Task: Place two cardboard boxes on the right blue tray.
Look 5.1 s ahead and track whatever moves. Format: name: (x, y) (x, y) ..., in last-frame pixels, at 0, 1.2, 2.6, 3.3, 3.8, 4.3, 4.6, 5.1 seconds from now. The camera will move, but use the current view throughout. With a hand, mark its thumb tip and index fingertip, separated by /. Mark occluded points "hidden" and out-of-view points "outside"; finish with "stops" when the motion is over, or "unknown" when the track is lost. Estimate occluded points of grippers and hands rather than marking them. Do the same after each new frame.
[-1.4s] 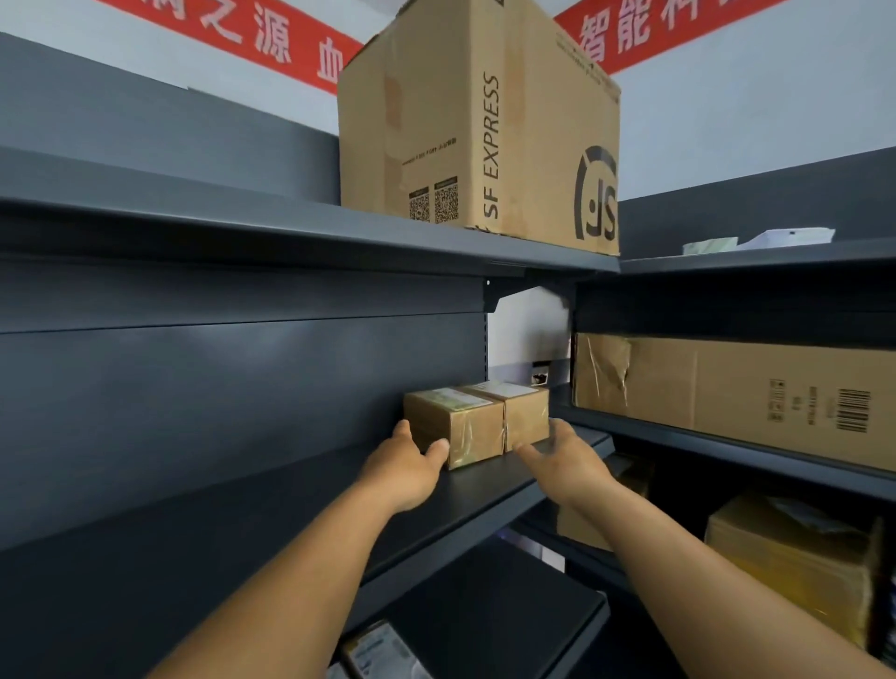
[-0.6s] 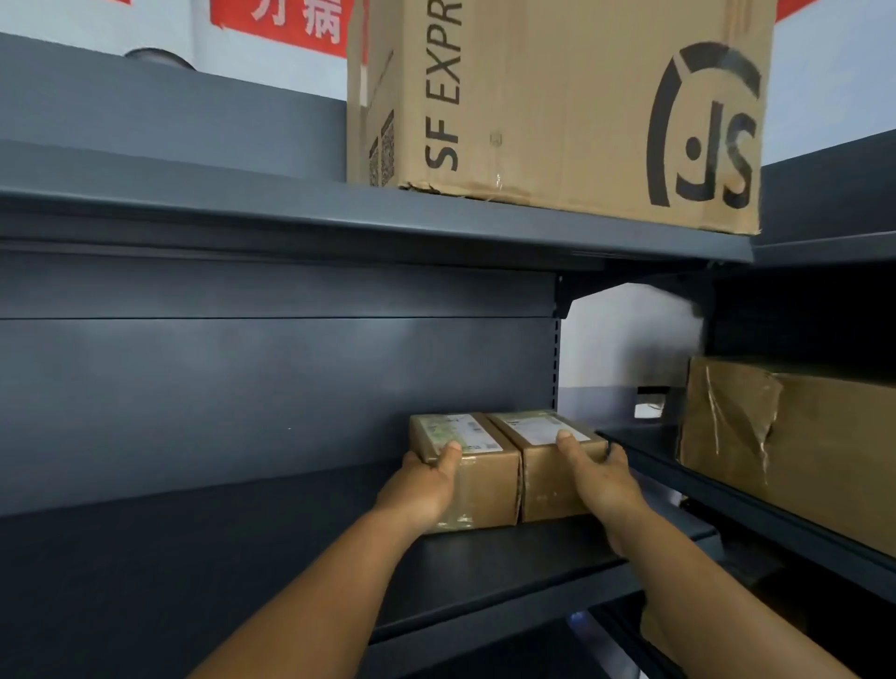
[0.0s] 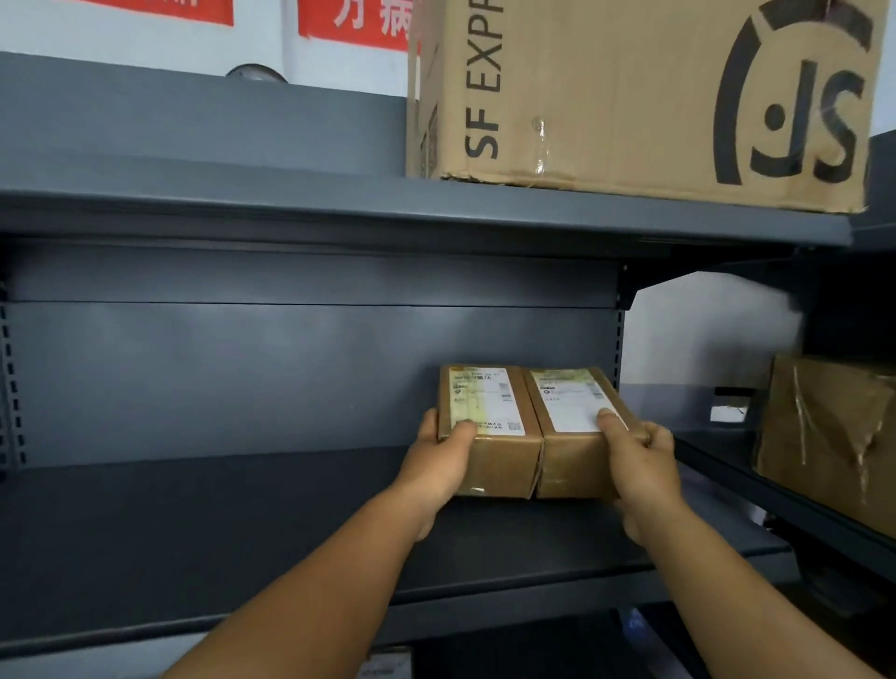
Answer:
large taped cardboard box with label: (487, 427) hidden outside outside outside stops
large taped cardboard box with label: (581, 428) outside outside outside stops
right hand: (604, 409)/(627, 418) outside outside outside outside outside outside outside

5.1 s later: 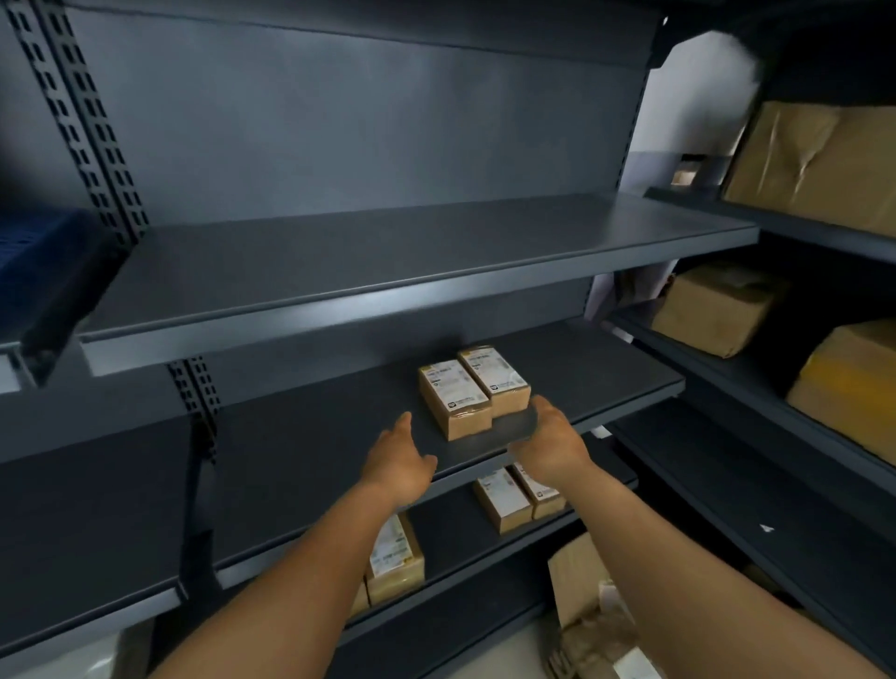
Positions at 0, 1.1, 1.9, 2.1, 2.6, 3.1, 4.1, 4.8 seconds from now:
long cardboard box with white label: (454, 398) (460, 391) (340, 458) (241, 560) hidden hidden hidden hidden
long cardboard box with white label: (494, 379) (497, 374) (398, 417) (331, 482) outside hidden hidden hidden
left hand: (432, 453)/(402, 404) (459, 393)/(438, 401) (338, 487)/(324, 474) (225, 602)/(209, 573) unknown
right hand: (508, 443)/(526, 398) (503, 375)/(512, 377) (416, 417)/(413, 396) (355, 481)/(354, 444) outside unknown

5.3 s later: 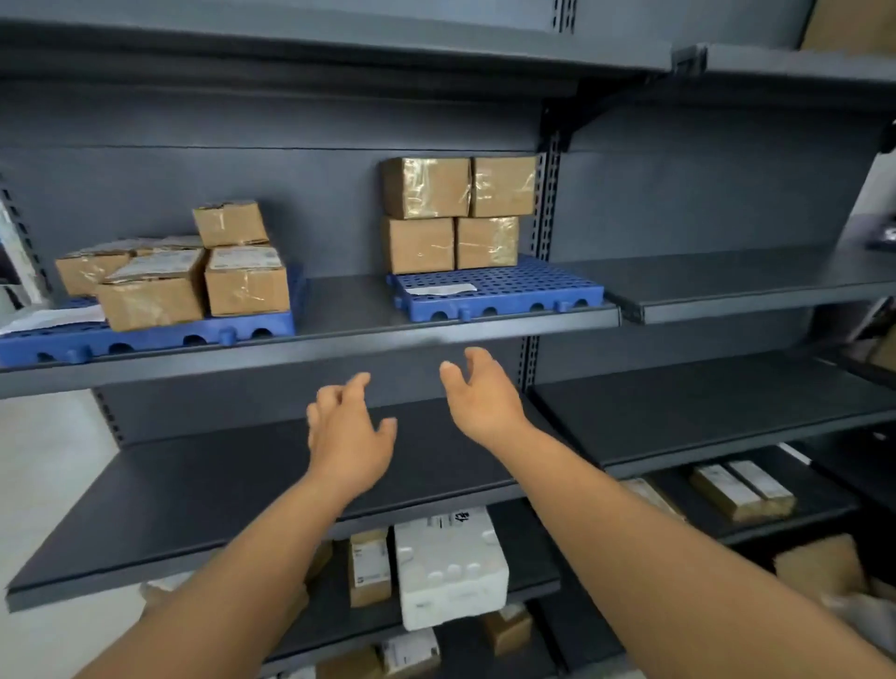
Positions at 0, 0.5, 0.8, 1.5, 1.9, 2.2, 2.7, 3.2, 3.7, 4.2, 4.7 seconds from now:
wide taped cardboard box with label: hidden (615, 520) (615, 520) (615, 520) (615, 520) (615, 520) (626, 519) (663, 536) (731, 556) (775, 448) (634, 252)
wide taped cardboard box with label: hidden (664, 511) (664, 511) (664, 511) (664, 511) (664, 511) (664, 508) (707, 522) (799, 533) (832, 416) (685, 248)
left hand: (391, 412)/(361, 369) (636, 559)/(593, 488) (702, 567)/(654, 500) (646, 529)/(610, 499) (644, 528)/(606, 505) (633, 532)/(601, 516) (628, 521)/(608, 520) (667, 545)/(642, 542) (740, 574)/(695, 561) (794, 460)/(724, 453) (634, 228)/(576, 231)
right hand: (446, 358)/(469, 344) (696, 531)/(707, 481) (764, 559)/(763, 515) (696, 520)/(701, 492) (677, 519)/(686, 497) (661, 519)/(681, 492) (665, 519)/(668, 511) (713, 526)/(714, 520) (813, 538)/(806, 522) outside/(832, 390) (738, 237)/(707, 227)

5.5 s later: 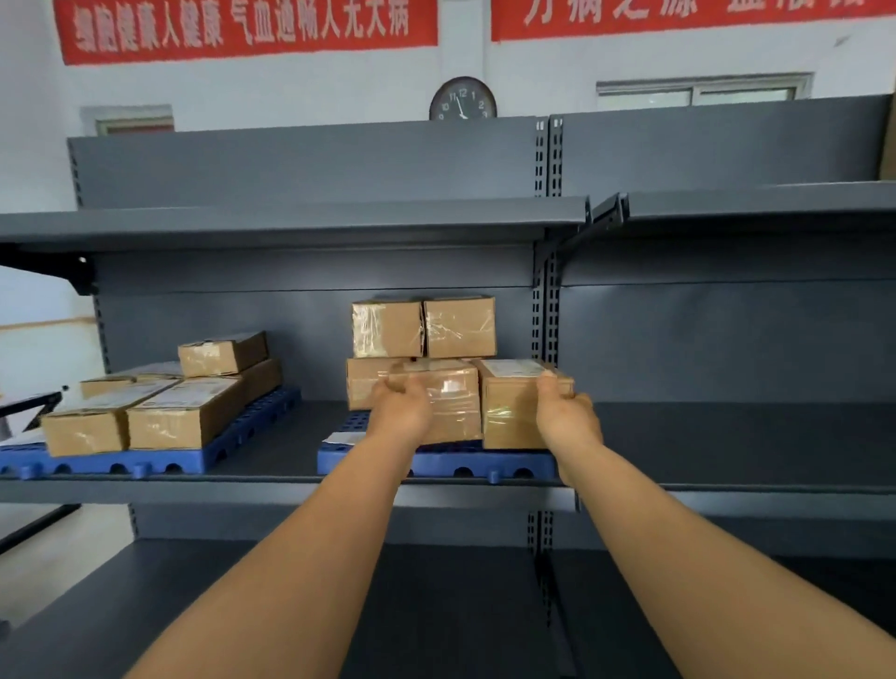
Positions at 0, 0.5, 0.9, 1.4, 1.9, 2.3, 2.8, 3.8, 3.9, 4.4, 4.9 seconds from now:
left hand: (403, 377)/(380, 381) (455, 465)/(388, 411) outside/(557, 571) outside outside outside outside outside outside outside outside
right hand: (552, 372)/(573, 396) (541, 458)/(604, 445) (648, 671)/(711, 600) outside outside outside outside outside outside outside outside

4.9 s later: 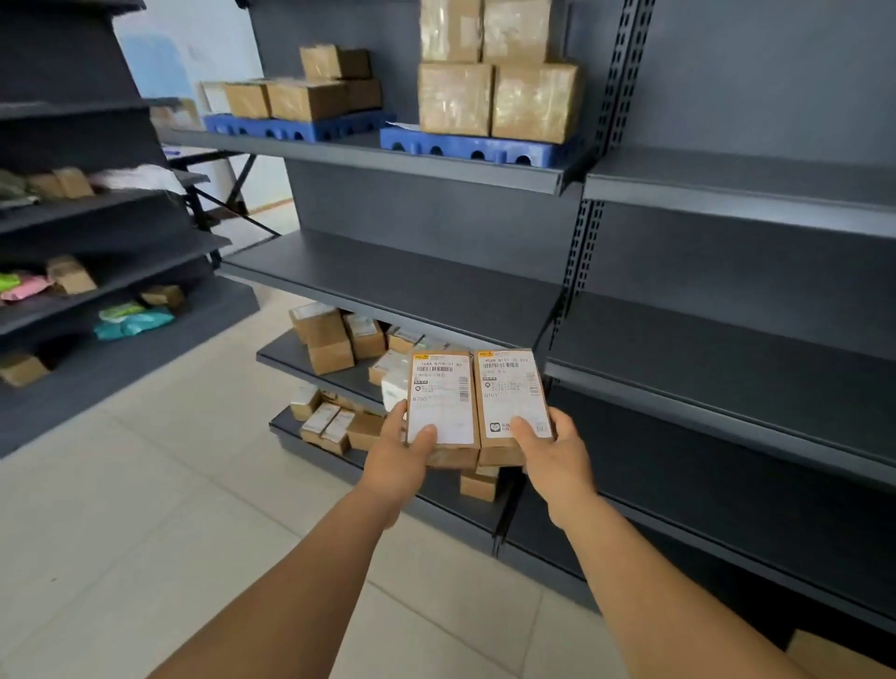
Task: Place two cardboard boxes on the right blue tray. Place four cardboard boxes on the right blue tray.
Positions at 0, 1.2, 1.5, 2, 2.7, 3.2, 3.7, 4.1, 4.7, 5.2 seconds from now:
small cardboard box with white label: (442, 406) (156, 60) (139, 30) (153, 14) (223, 19) (259, 53) (255, 50) (263, 52) (263, 52) (254, 56)
small cardboard box with white label: (511, 403) (241, 64) (211, 28) (205, 9) (266, 21) (295, 55) stops
small cardboard box with white label: (335, 62) hidden hidden hidden hidden hidden (330, 56) (322, 50) (317, 50) (314, 52)
left hand: (433, 424)/(419, 393) (131, 62)/(137, 40) (109, 21)/(124, 11) (133, 3)/(151, 7) (207, 4)/(219, 13) (244, 30)/(259, 48) (262, 52)/(267, 55) (265, 50)/(272, 57) (265, 52)/(269, 59) (245, 43)/(259, 50)
right hand: (519, 415)/(539, 400) (242, 62)/(267, 52) (209, 15)/(227, 12) outside (245, 13)/(277, 19) (274, 39)/(308, 22) (308, 55)/(359, 41) (317, 66)/(324, 57) (305, 63)/(322, 63) (276, 49)/(331, 71)

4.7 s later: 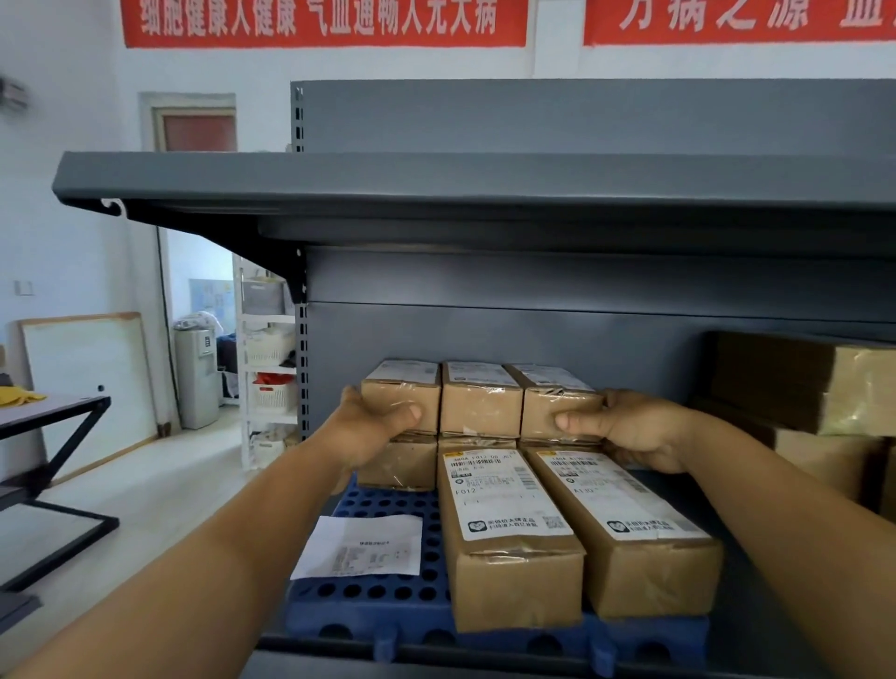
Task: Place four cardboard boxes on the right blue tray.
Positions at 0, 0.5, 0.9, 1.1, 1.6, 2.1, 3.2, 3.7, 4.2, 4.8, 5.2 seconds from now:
long cardboard box with white label: (630, 529) (630, 529) (618, 523) (615, 527) (624, 520) (616, 517) (625, 524) stops
small cardboard box with white label: (402, 393) (380, 402) (380, 402) (380, 402) (380, 402) (380, 402) (405, 394) (414, 394) (409, 392) stops
left hand: (430, 404)/(386, 395) (511, 439)/(432, 406) (540, 539)/(490, 471) (541, 575)/(512, 492) (546, 561)/(502, 481) (548, 541)/(509, 478) (380, 373)/(366, 383) (392, 365)/(371, 355) (402, 449)/(391, 372) (411, 442)/(377, 355) (415, 442)/(361, 347)
right hand: (547, 429)/(553, 418) (568, 438)/(605, 444) (562, 529)/(604, 466) (564, 548)/(594, 505) (588, 537)/(625, 504) (605, 520)/(626, 473) (561, 370)/(576, 398) (553, 403)/(574, 382) (567, 442)/(575, 378) (560, 440)/(577, 382) (559, 427)/(607, 377)

